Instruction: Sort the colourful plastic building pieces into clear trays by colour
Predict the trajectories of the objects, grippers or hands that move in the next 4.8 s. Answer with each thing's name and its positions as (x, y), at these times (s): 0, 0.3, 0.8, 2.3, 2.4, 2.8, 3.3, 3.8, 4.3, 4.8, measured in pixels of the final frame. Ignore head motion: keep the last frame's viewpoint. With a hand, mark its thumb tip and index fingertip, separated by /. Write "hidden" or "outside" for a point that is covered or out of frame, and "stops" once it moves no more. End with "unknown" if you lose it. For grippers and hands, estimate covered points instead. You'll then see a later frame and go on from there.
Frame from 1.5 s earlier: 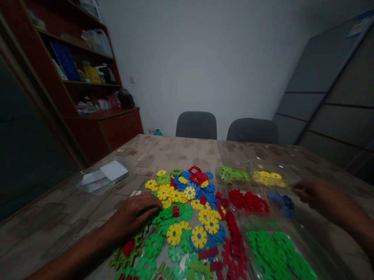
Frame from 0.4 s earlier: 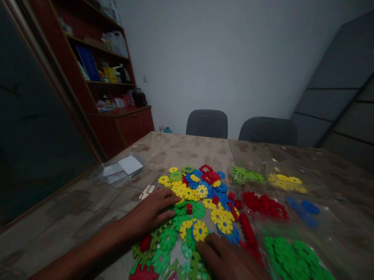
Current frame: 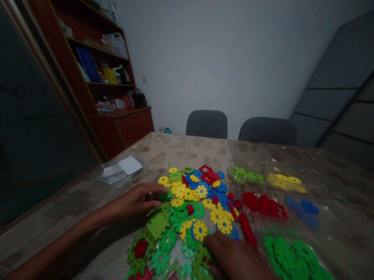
lime green solid square piece: (158, 225) (161, 223) (175, 215) (256, 175) stops
lime green lattice square piece: (202, 261) (204, 256) (204, 258) (204, 258) (204, 258) (202, 248) (200, 240) (199, 235) (203, 239) (204, 240)
lime green lattice square piece: hidden hidden hidden (160, 214) (160, 214) (160, 214) (160, 214) (166, 210) (172, 207) (171, 209)
left hand: (161, 204)/(170, 197) (163, 218)/(169, 211) (173, 204)/(175, 199) (161, 198)/(167, 196) (160, 198)/(166, 198) (167, 205)/(174, 199) (165, 198)/(173, 196) (167, 212)/(175, 201) (169, 206)/(175, 207) (167, 206)/(177, 201)
right hand: (222, 267)/(206, 256) (218, 253)/(209, 249) (205, 254)/(202, 219) (255, 199)/(245, 190) (243, 235)/(230, 220) unknown

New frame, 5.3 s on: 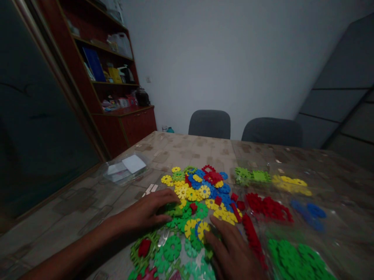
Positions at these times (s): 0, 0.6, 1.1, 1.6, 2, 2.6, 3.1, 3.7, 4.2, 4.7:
lime green lattice square piece: (209, 247) (210, 238) (201, 237) (203, 238) (205, 239) (211, 236) (204, 256) (226, 224) (258, 167) (251, 175)
lime green lattice square piece: (174, 211) (180, 210) (179, 215) (181, 220) (179, 221) (181, 221) (191, 251) (221, 225) (254, 173) (253, 178)
left hand: (175, 220)/(183, 205) (177, 214)/(181, 212) (178, 214)/(182, 213) (178, 216)/(185, 217) (178, 236)/(188, 213) (179, 234)/(186, 217) (187, 276)/(188, 246) (186, 248)/(195, 240) (184, 230)/(193, 228) (181, 223)/(189, 225)
right hand: (221, 249)/(206, 234) (223, 245)/(209, 222) (211, 255)/(202, 235) (211, 253)/(202, 243) (213, 255)/(203, 230) (225, 248)/(209, 225) (212, 258)/(207, 253) (236, 230)/(224, 223) (262, 162)/(259, 160) (255, 169)/(254, 170)

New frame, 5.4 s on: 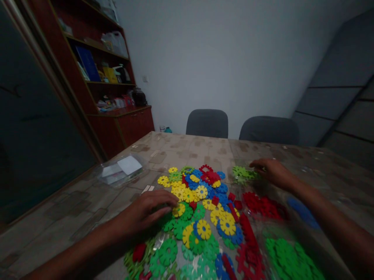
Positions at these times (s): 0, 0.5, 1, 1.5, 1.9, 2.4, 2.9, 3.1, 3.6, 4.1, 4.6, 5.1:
green flower disc: (197, 245) (197, 245) (197, 245) (197, 245) (197, 245) (188, 255) (232, 228) (270, 216) hidden hidden hidden hidden
yellow flower disc: hidden hidden hidden hidden (196, 240) (196, 240) (196, 240) (196, 240) (196, 240) (196, 240) (199, 247) (203, 253)
yellow flower disc: (203, 229) (203, 229) (200, 220) (204, 219) stops
left hand: (171, 209)/(179, 209) (158, 235)/(174, 213) (170, 228)/(177, 216) (170, 227)/(177, 216) (170, 227)/(177, 216) (171, 228)/(177, 216) (170, 227)/(178, 215) (169, 226)/(178, 214) (170, 224)/(179, 214) (163, 228)/(177, 215) (165, 229)/(174, 221) (165, 228)/(176, 220)
right hand: (258, 168)/(249, 170) (224, 279)/(211, 266) (202, 247)/(195, 237) (212, 252)/(210, 233) (215, 254)/(205, 236) (202, 262)/(188, 244) (230, 232)/(235, 242) (260, 225)/(282, 246) (258, 259)/(263, 263) (209, 264)/(197, 254) (192, 252)/(185, 243) (203, 240)/(202, 247)

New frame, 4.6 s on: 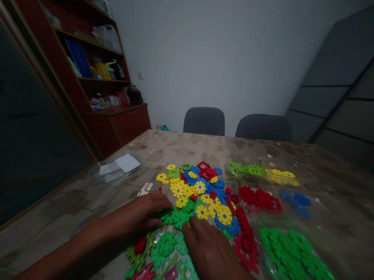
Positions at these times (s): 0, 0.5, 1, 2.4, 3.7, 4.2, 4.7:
yellow flower disc: (192, 229) (195, 229) (192, 241) (189, 241) (291, 180) (291, 180) hidden
yellow flower disc: (198, 238) (201, 244) (205, 250) (192, 244) (296, 183) hidden hidden
left hand: (164, 223)/(173, 215) (164, 222)/(175, 215) (164, 223)/(176, 213) (165, 223)/(176, 214) (166, 221)/(176, 212) (169, 204)/(179, 196) (176, 205)/(181, 204)
right hand: (191, 244)/(184, 236) (201, 232)/(201, 238) (202, 232)/(197, 241) (201, 255)/(191, 243) (292, 156)/(291, 170) (224, 259)/(210, 238) (211, 259)/(198, 238)

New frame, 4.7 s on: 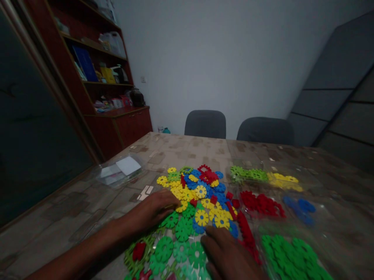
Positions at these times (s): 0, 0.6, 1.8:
green flower disc: (196, 254) (193, 251) outside
left hand: (176, 209)/(181, 208) (173, 242)/(186, 220) (171, 234)/(183, 221)
right hand: (211, 266)/(198, 244) (201, 279)/(197, 251) outside/(202, 270)

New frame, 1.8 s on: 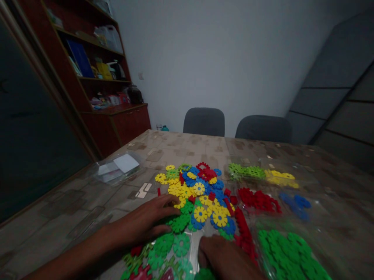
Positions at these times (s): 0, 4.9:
left hand: (169, 231)/(181, 217) (140, 258)/(164, 233)

